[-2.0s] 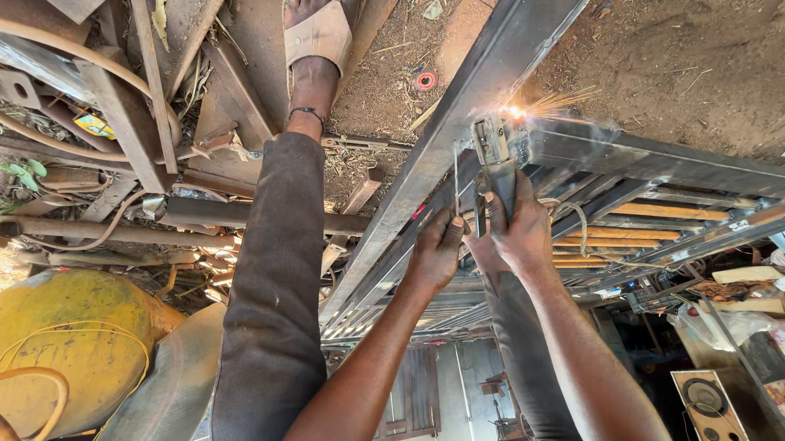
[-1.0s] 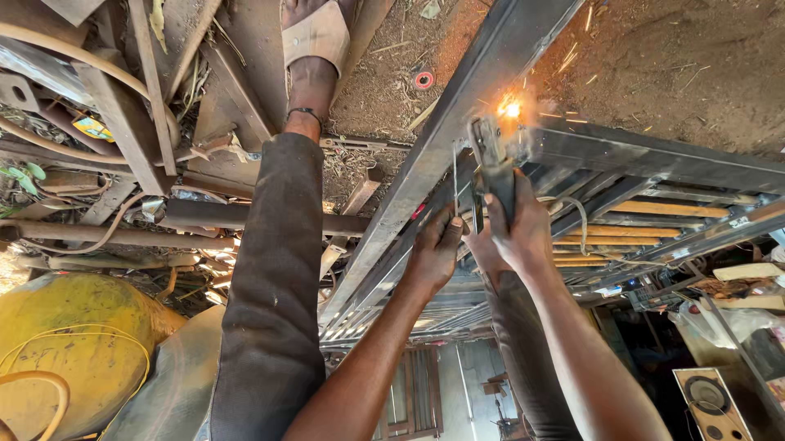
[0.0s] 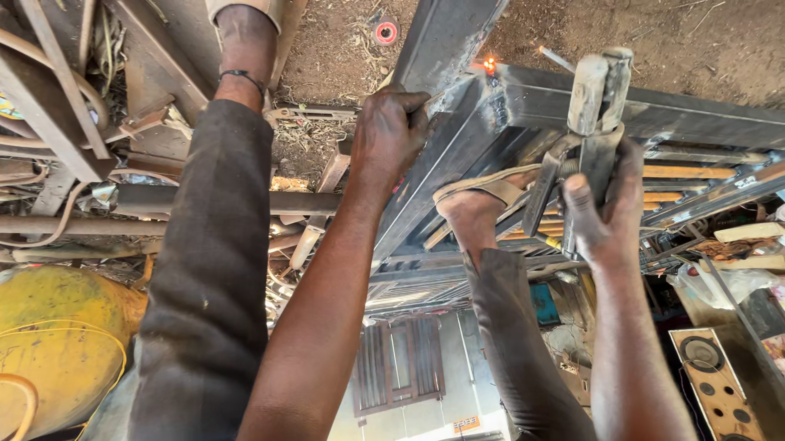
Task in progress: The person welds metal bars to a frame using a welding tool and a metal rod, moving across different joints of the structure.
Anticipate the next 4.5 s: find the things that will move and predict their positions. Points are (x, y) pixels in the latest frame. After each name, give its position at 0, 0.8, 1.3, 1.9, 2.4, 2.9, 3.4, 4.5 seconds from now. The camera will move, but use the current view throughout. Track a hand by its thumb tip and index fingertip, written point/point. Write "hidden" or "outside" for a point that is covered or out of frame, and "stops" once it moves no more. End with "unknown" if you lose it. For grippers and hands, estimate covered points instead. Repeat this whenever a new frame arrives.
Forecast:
welding electrode holder: (594, 141) (572, 106) (553, 114) (550, 113) (546, 107) stops
thin metal rod: (433, 99) (453, 85) (460, 89) (453, 93) (447, 97) (439, 101) (439, 99) hidden
left hand: (421, 112)/(426, 95) (436, 98)/(444, 87) (440, 105)/(446, 92) (447, 105)/(444, 94) (443, 105)/(445, 99) (444, 112)/(438, 108) (428, 104)/(427, 107) (446, 55)/(434, 58)
right hand: (570, 181)/(604, 133) (525, 167)/(571, 123) (513, 169)/(572, 101) (510, 163)/(559, 96) (511, 164)/(552, 94) (502, 162)/(533, 105) (509, 161)/(558, 100) (509, 166)/(551, 96)

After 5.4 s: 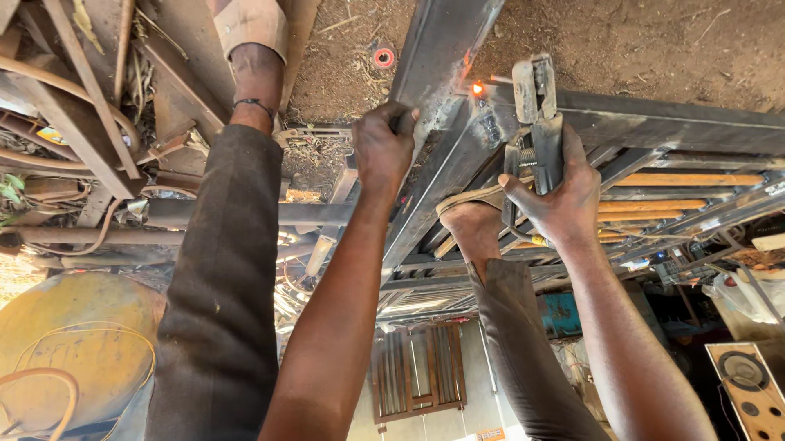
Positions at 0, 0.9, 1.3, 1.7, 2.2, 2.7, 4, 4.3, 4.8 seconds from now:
welding electrode holder: (543, 125) (538, 126) (531, 127) (529, 126) (525, 128) (528, 124) (523, 124) (524, 126) (528, 122)
thin metal rod: (426, 110) (447, 91) (448, 93) (442, 90) (448, 96) (447, 99) (449, 104) (445, 103) (440, 102)
left hand: (416, 110)/(409, 113) (430, 88)/(429, 90) (428, 88)/(425, 94) (426, 93)/(427, 93) (433, 100)/(430, 101) (429, 105)/(427, 106) (438, 108)/(428, 112) (435, 124)/(423, 108) (427, 110)/(422, 110)
right hand: (504, 177)/(552, 120) (500, 178)/(551, 121) (497, 181)/(547, 117) (494, 179)/(542, 116) (495, 181)/(540, 117) (496, 176)/(542, 114) (491, 176)/(532, 113) (491, 179)/(526, 118) (492, 174)/(541, 114)

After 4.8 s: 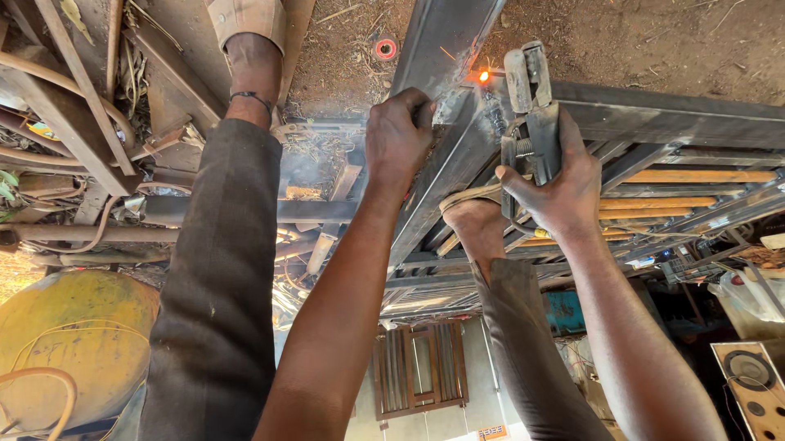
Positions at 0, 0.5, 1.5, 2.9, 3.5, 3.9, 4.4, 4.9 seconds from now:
welding electrode holder: (538, 115) (535, 110) (532, 104) (500, 149) (470, 133) (470, 129) (472, 138) (476, 130)
thin metal rod: (445, 96) (452, 90) (401, 67) (389, 134) (413, 179) (415, 182) stops
left hand: (431, 103)/(426, 104) (442, 96)/(433, 95) (385, 79)/(380, 80) (387, 161)/(377, 147) (419, 191)/(417, 196) (423, 195)/(421, 196) (427, 197)/(424, 199) (428, 197)/(424, 202)
right hand: (499, 171)/(552, 107) (500, 167)/(548, 104) (501, 164)/(546, 90) (492, 193)/(522, 144) (458, 170)/(482, 146) (461, 168)/(483, 144) stops

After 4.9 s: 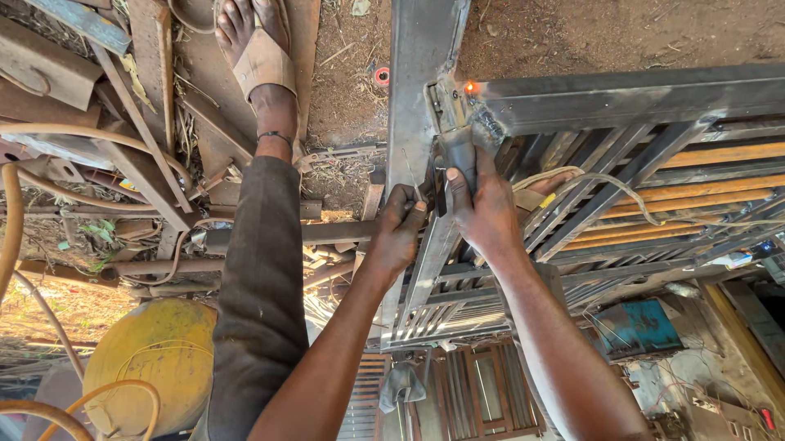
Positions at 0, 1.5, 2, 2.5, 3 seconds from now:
welding electrode holder: (455, 135) (450, 138) (442, 142) (438, 180) (545, 339)
thin metal rod: (417, 192) (415, 180) (381, 180) (327, 140) (395, 206)
left hand: (425, 203)/(422, 208) (426, 209)/(424, 210) (389, 187)/(388, 187) (350, 159)/(346, 163) (393, 232)/(379, 225)
right hand: (450, 169)/(468, 145) (449, 169)/(464, 142) (441, 174)/(459, 144) (448, 223)/(468, 186) (552, 372)/(585, 332)

